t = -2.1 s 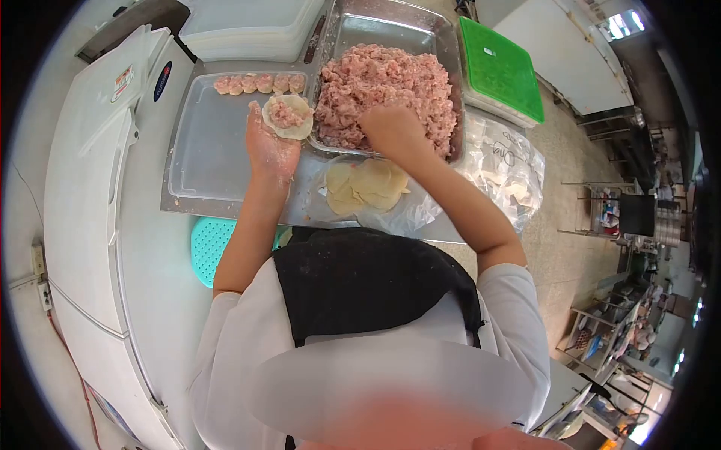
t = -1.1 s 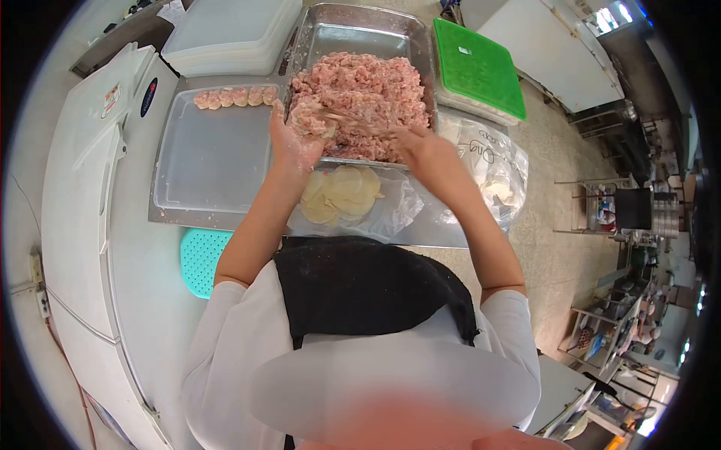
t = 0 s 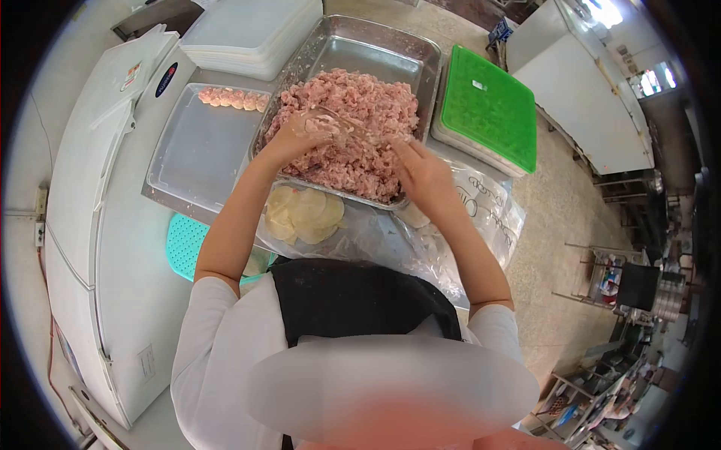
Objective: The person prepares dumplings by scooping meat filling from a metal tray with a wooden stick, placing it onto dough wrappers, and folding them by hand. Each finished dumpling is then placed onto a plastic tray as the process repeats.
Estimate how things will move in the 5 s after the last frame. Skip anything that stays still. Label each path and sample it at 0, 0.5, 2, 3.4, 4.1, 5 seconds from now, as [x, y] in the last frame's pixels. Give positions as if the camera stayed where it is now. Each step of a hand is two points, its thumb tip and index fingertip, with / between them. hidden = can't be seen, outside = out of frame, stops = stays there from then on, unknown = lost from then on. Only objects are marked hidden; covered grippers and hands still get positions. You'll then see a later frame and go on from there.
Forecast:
wooden stick: [360, 130] [359, 155] [297, 172] [326, 180] [314, 149] [294, 174]
dumpling wrapper with meat filling: [322, 126] [323, 135] [189, 102] [201, 93] stops
left hand: [335, 139]/[336, 121] [335, 159]/[339, 124] [187, 113]/[185, 96] [281, 205]/[288, 195] [278, 216]/[281, 205] [272, 214]/[276, 207]
right hand: [395, 162]/[392, 140] [394, 170]/[386, 157] [295, 208]/[300, 195] [347, 192]/[352, 195] [339, 157]/[345, 157] [311, 185]/[320, 186]

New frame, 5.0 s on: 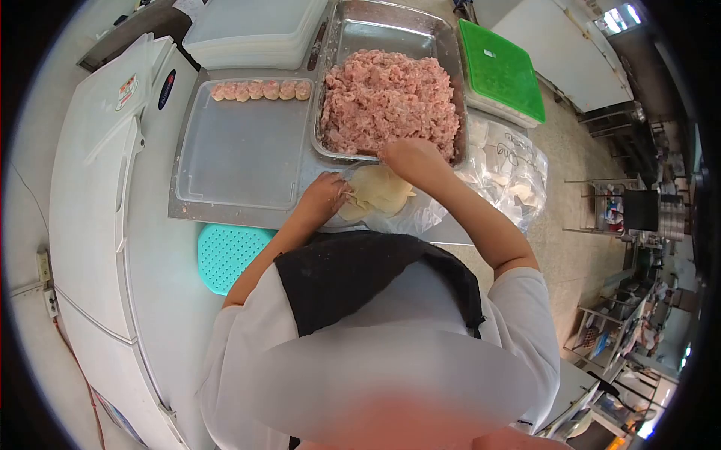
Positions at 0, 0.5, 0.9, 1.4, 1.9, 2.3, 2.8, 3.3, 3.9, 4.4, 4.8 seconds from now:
wooden stick: [370, 152] [388, 125] [404, 104] hidden hidden hidden hidden hidden hidden [359, 149] [395, 118]
dumpling wrapper with meat filling: hidden [361, 187] [350, 185] [347, 180] [321, 182] [332, 179] [323, 169] [340, 182] [317, 179] [327, 170] [335, 133]
left hand: [347, 197]/[350, 189] [353, 186]/[356, 179] [345, 179]/[350, 169] [348, 183]/[353, 175] [329, 168]/[329, 160] [327, 162]/[333, 151] [329, 170]/[332, 162] [333, 164]/[346, 161] [320, 176]/[329, 172] [335, 172]/[339, 163] [321, 118]/[335, 110]
right hand: [391, 159]/[397, 159] [385, 135]/[388, 135] [432, 109]/[436, 112] [416, 143]/[420, 147] [398, 149]/[400, 151] [391, 158]/[395, 160] [432, 144]/[437, 145] [430, 135]/[439, 138] [367, 148]/[371, 148] [380, 152]/[385, 153] [410, 128]/[403, 124]

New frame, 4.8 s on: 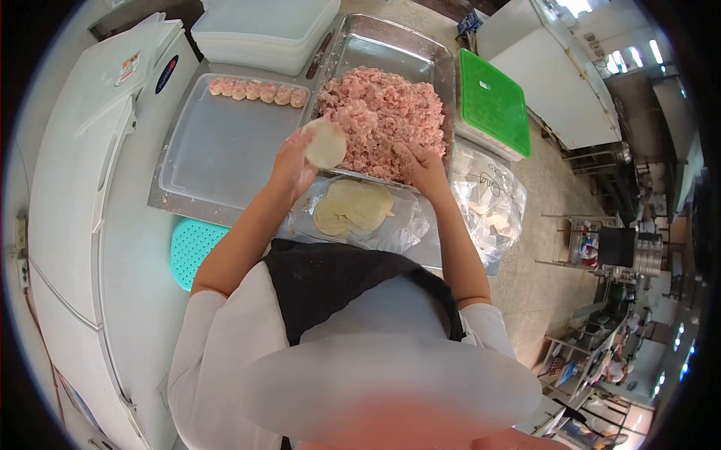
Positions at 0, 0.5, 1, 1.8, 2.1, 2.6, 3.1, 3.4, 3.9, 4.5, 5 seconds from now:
wooden stick: [385, 138] [367, 144] [405, 127] [415, 149] [439, 164] [418, 162] [434, 143] [430, 153] [401, 159] [290, 149] [381, 192]
dumpling wrapper with meat filling: [324, 145] [330, 130] [343, 117] [364, 128] [366, 127] [353, 140] [373, 135] [369, 136] [352, 122] [268, 123] [200, 90]
left hand: [314, 129]/[328, 122] [298, 86]/[344, 94] [343, 108]/[349, 86] [383, 155]/[376, 122] [386, 146]/[380, 110] [369, 153]/[364, 122] [398, 154]/[394, 132] [386, 154]/[376, 123] [360, 152]/[363, 113] [275, 153]/[278, 125] [202, 101]/[196, 79]
right hand: [398, 149]/[392, 145] [393, 168]/[393, 153] [423, 154]/[414, 149] [439, 163]/[438, 153] [461, 168]/[457, 165] [437, 169]/[432, 177] [458, 164]/[455, 153] [456, 170]/[454, 161] [439, 184]/[437, 166] [329, 179]/[328, 160] [379, 228]/[376, 216]

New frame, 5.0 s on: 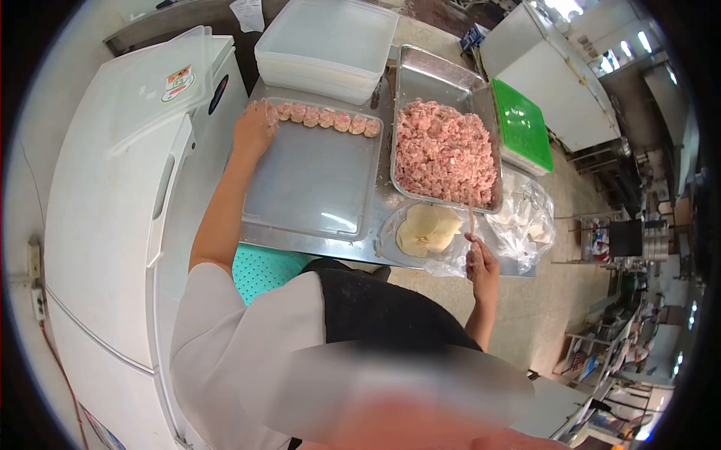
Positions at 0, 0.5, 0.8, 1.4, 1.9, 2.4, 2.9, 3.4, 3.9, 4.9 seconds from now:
wooden stick: [471, 216] [461, 200] [452, 212] [506, 221] [530, 208] [490, 203] [487, 202] [484, 201] [498, 165] [479, 202]
dumpling wrapper with meat filling: hidden hidden hidden hidden hidden [444, 223] [462, 221] [447, 211] [449, 162] [448, 219]
left hand: [274, 126]/[267, 102] [272, 117]/[268, 101] [270, 116]/[265, 99] [258, 130]/[252, 113] [335, 155]/[330, 126] [438, 229]/[438, 217] [455, 224]/[453, 215] [441, 216]/[443, 203] [452, 158]/[449, 148] [447, 210]/[445, 201]
right hand: [473, 245]/[466, 236] [460, 238]/[460, 222] [459, 245]/[460, 230] [508, 225]/[498, 218] [535, 209]/[528, 206] [507, 203]/[508, 204] [503, 206]/[502, 207] [494, 206]/[494, 210] [505, 177]/[498, 172] [488, 205]/[494, 208]

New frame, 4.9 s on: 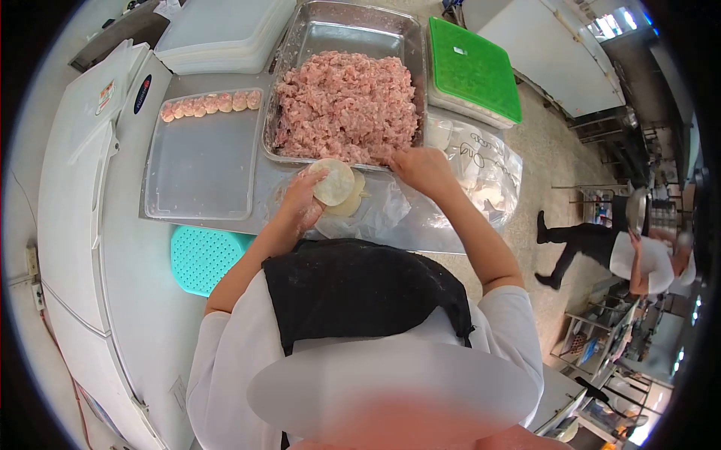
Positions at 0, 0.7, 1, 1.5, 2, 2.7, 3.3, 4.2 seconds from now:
wooden stick: [381, 159] [384, 133] [386, 125] [401, 115] [384, 115] [366, 129] [338, 145] [420, 171]
dumpling wrapper with meat filling: [331, 182] [327, 116] [333, 114] [350, 110] [328, 110] [311, 104] [221, 88] [251, 113]
left hand: [324, 171]/[329, 161] [294, 95]/[336, 87] [303, 87]/[342, 82] [387, 123]/[382, 77] [360, 126]/[349, 110] [327, 128]/[327, 109] [221, 110]/[221, 88] [254, 123]/[256, 101]
right hand: [393, 161]/[406, 165] [410, 152]/[408, 140] [427, 148]/[424, 137] [434, 138]/[419, 135] [411, 135]/[405, 120] [399, 158]/[395, 136] [350, 188]/[350, 171] [433, 177]/[440, 184]

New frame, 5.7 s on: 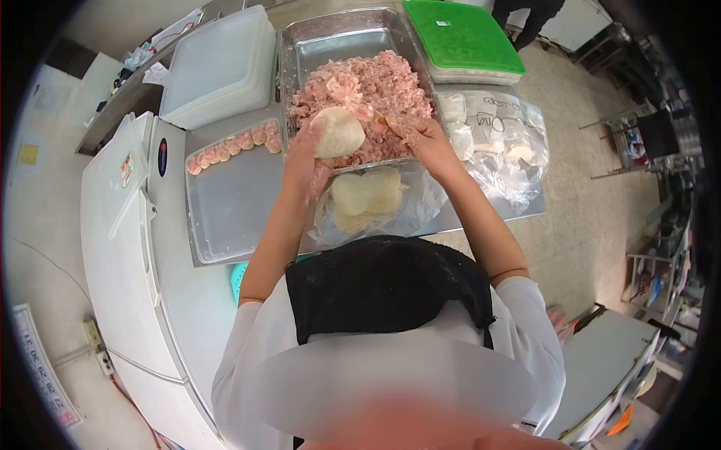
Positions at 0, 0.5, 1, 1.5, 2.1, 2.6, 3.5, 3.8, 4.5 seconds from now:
wooden stick: [385, 120] [371, 134] [432, 96] [405, 118] [425, 105] [416, 131] [365, 174] [417, 182] [429, 142]
dumpling wrapper with meat filling: [336, 133] [321, 129] [371, 118] [368, 124] [380, 109] [335, 124] [235, 168] [257, 153] [274, 145]
left hand: [319, 123]/[331, 111] [280, 113]/[316, 101] [344, 100]/[345, 86] [378, 136]/[364, 103] [384, 120]/[375, 85] [354, 130]/[339, 104] [244, 179]/[230, 151] [263, 155]/[248, 131] [364, 192]/[362, 178]
right hand: [391, 124]/[379, 119] [401, 152]/[396, 141] [453, 112]/[440, 104] [439, 123]/[426, 118] [453, 119]/[443, 113] [442, 140]/[439, 135] [383, 202]/[385, 184] [430, 211]/[434, 201] [450, 147]/[454, 148]

